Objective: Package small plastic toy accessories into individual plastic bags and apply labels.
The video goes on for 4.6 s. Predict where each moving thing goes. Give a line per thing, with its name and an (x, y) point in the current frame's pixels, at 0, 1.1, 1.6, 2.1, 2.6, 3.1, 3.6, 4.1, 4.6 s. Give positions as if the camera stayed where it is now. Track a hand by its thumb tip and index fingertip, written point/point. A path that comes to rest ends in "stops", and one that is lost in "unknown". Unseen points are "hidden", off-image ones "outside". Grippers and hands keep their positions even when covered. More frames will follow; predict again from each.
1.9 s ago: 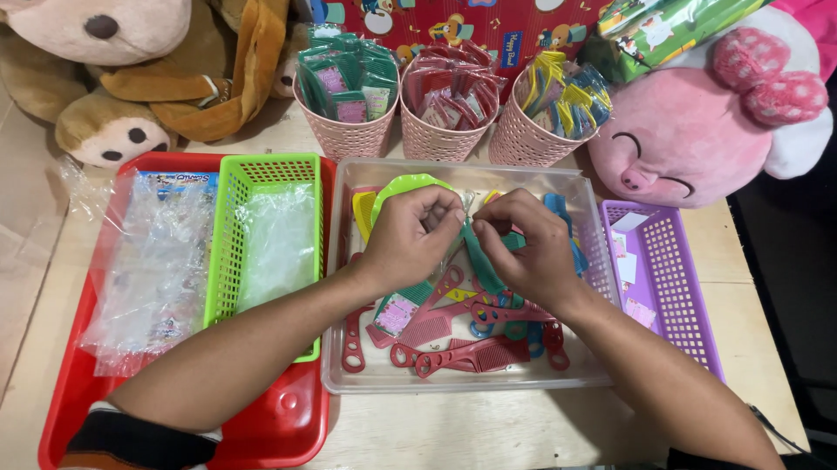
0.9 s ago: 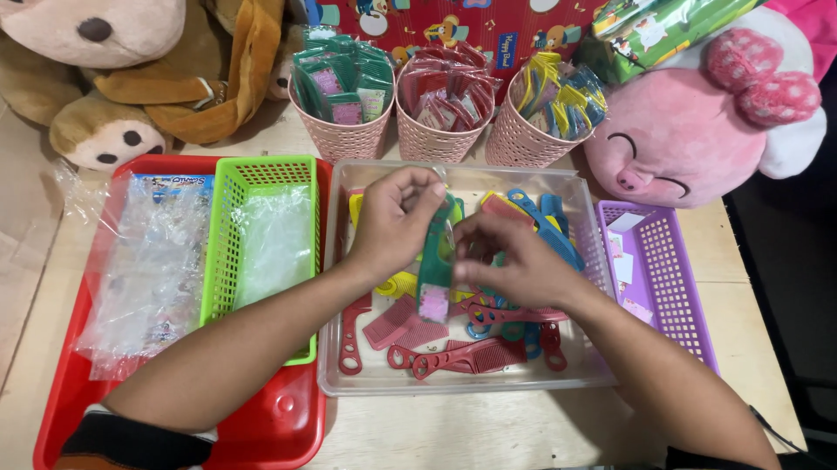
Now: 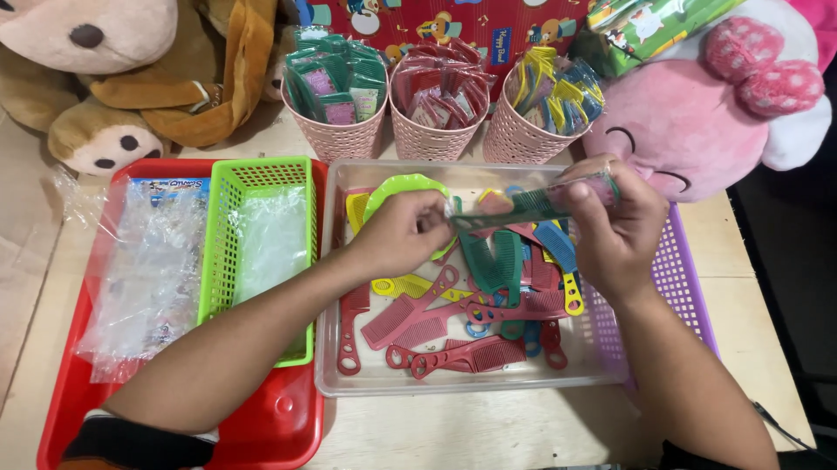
green comb in clear sleeve with pink label: (536, 204) (499, 195) (493, 204) (469, 209) (472, 209) (465, 198) (463, 206) (470, 226) (474, 214)
left hand: (447, 229)/(449, 227) (461, 259)/(472, 238) (459, 245)/(474, 221) (458, 259)/(480, 226) (451, 252)/(449, 219) (473, 254)/(466, 221) (457, 241)/(466, 223) (456, 234)/(480, 223) (458, 249)/(472, 210)
right hand: (573, 181)/(558, 186) (487, 214)/(486, 200) (480, 248)/(483, 219) (461, 259)/(477, 201) (452, 268)/(460, 180) (465, 251)/(476, 198) (477, 223)/(493, 189) (469, 236)/(473, 227) (484, 222)/(487, 203)

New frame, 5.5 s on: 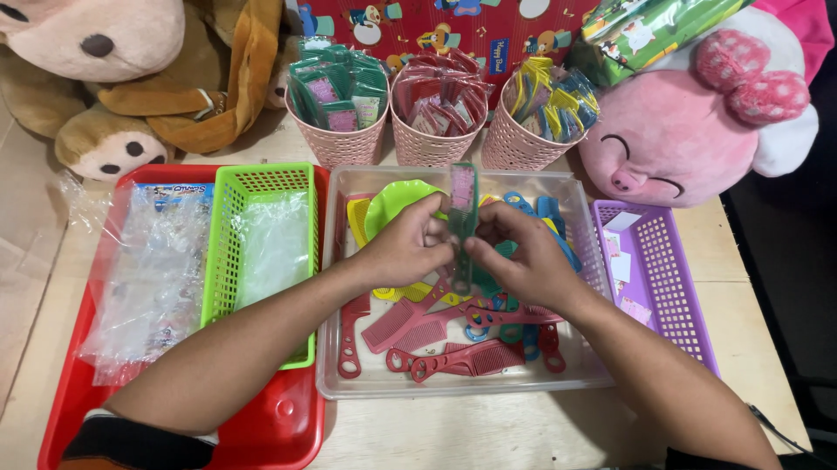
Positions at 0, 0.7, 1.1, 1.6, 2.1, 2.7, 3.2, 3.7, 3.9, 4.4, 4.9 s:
green comb in clear sleeve with pink label: (462, 222) (491, 191) (488, 181) (380, 108) (334, 92) (330, 104) (331, 99) (335, 108) stops
small clear plastic bag: hidden hidden hidden hidden hidden hidden hidden hidden hidden (266, 280) (252, 252)
left hand: (455, 250)/(462, 222) (464, 247)/(460, 218) (450, 226)/(459, 203) (345, 132)/(348, 116) (329, 120)/(320, 116) (318, 133)/(310, 79) (330, 149)/(329, 122) (256, 232)/(268, 200) (253, 260)/(259, 222) (231, 261)/(242, 219) (233, 244)/(236, 206)
right hand: (470, 242)/(470, 229) (495, 209)/(489, 209) (492, 193)/(487, 186) (377, 125)/(372, 106) (332, 97)/(331, 50) (339, 114)/(326, 87) (336, 111)/(334, 92) (275, 224)/(280, 212) (277, 247)/(291, 225) (282, 232)/(283, 220) (279, 225)/(252, 176)

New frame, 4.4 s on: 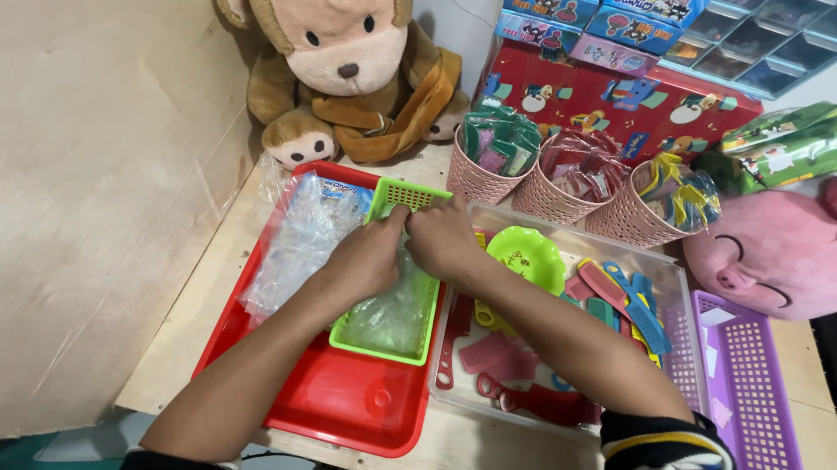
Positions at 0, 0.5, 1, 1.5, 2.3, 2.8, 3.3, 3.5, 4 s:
small clear plastic bag: (396, 281) (411, 254) (503, 280) (593, 310) (588, 303) (597, 304) (578, 307) stops
left hand: (387, 256)/(403, 225) (403, 243)/(411, 213) (513, 258)/(504, 247) (606, 271)/(603, 276) (595, 296)/(590, 288) (595, 284)/(579, 268) (590, 275)/(590, 269) (596, 275)/(591, 281) (597, 275)/(600, 283)
right hand: (413, 243)/(415, 233) (436, 238)/(429, 193) (524, 255)/(517, 251) (634, 261)/(628, 255) (621, 270)/(616, 279) (619, 272)/(620, 288) (608, 282)/(619, 282) (611, 279)/(604, 280) (609, 283)/(608, 287)

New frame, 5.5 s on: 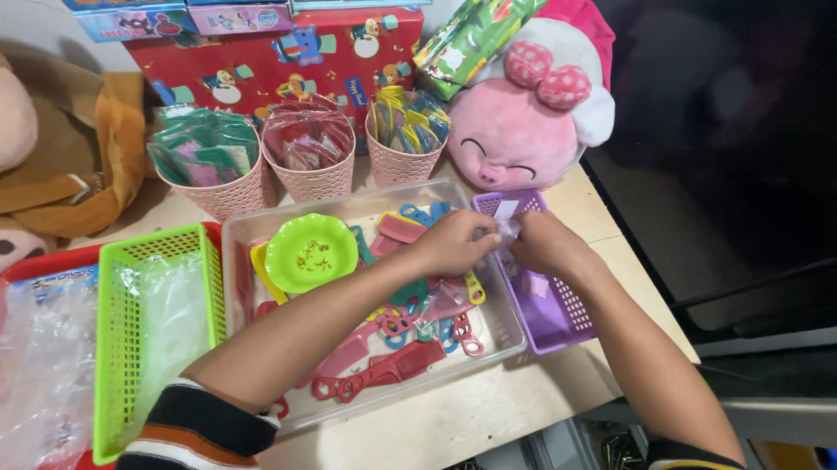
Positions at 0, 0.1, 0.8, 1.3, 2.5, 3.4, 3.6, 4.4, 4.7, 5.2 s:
left hand: (498, 239)/(496, 247) (496, 236)/(496, 242) (491, 224)/(491, 235) stops
right hand: (514, 245)/(514, 235) (501, 260)/(509, 247) (510, 229)/(507, 217) (492, 254)/(508, 232) (492, 227)/(512, 206) (503, 235)/(504, 230) (492, 249)/(504, 225) (508, 231)/(507, 217) (505, 225)/(508, 217) (502, 230)/(504, 225)

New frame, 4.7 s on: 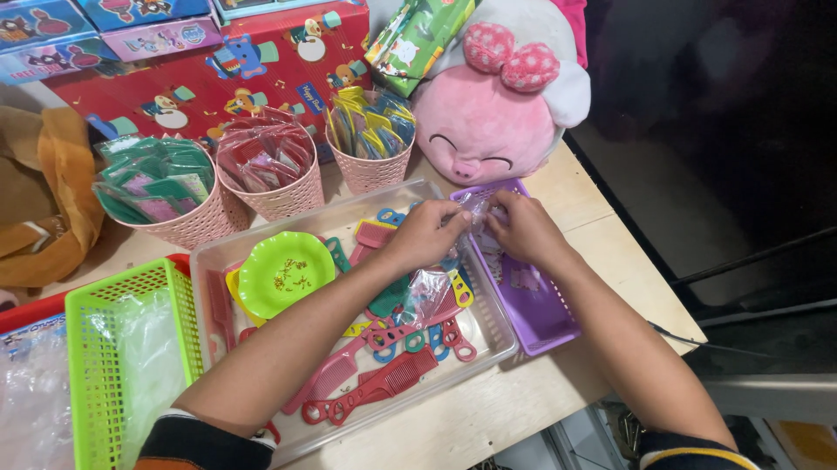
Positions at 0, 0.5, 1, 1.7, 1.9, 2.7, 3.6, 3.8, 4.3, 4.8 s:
small clear plastic bag: (432, 275) (430, 275) (436, 271) (358, 278) (325, 308) (295, 319) (295, 314) (294, 314) (295, 312) (304, 311)
small white label with red writing: hidden hidden (483, 206) (395, 221) (336, 258) (305, 271) (305, 265) (304, 262) (304, 262) (314, 262)
left hand: (468, 217)/(470, 232) (468, 216)/(469, 231) (470, 212)/(473, 229) (379, 232)/(383, 236) (326, 282)/(321, 284) (296, 278)/(307, 280) (296, 276)/(304, 277) (300, 275)/(305, 280) (299, 276)/(301, 282) (303, 280)/(309, 281)
right hand: (485, 220)/(488, 211) (482, 227)/(483, 220) (494, 200)/(496, 199) (412, 214)/(413, 208) (348, 248)/(353, 247) (309, 279)/(314, 285) (317, 273)/(318, 265) (317, 273)/(322, 270) (320, 271)/(321, 277) (324, 275)/(328, 275)

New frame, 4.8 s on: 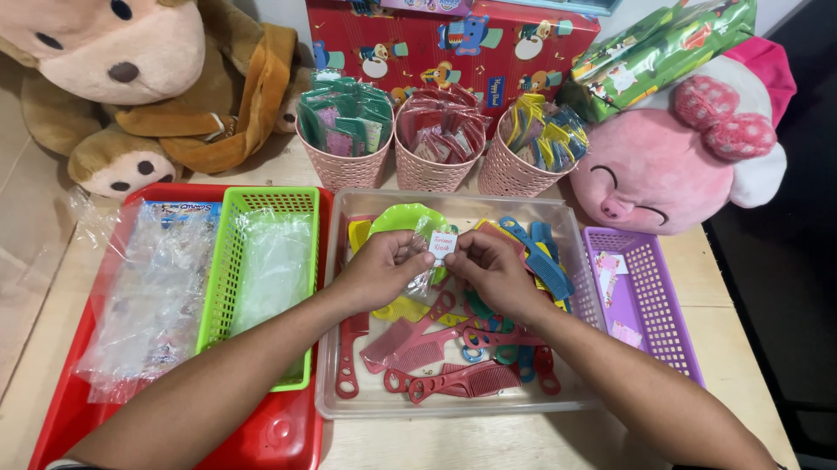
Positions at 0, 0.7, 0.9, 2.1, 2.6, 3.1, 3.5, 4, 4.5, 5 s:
small white label with red writing: (442, 244) (441, 241) (439, 245) (441, 247) (463, 256) (463, 256) (452, 262) (469, 248) (454, 244) (458, 256)
right hand: (447, 259)/(448, 261) (448, 256)/(448, 259) (449, 256)/(448, 259) (450, 256)/(449, 257) (451, 259)/(455, 246) (451, 271)/(456, 267) (441, 279)/(444, 275) (460, 262)/(463, 254) stops

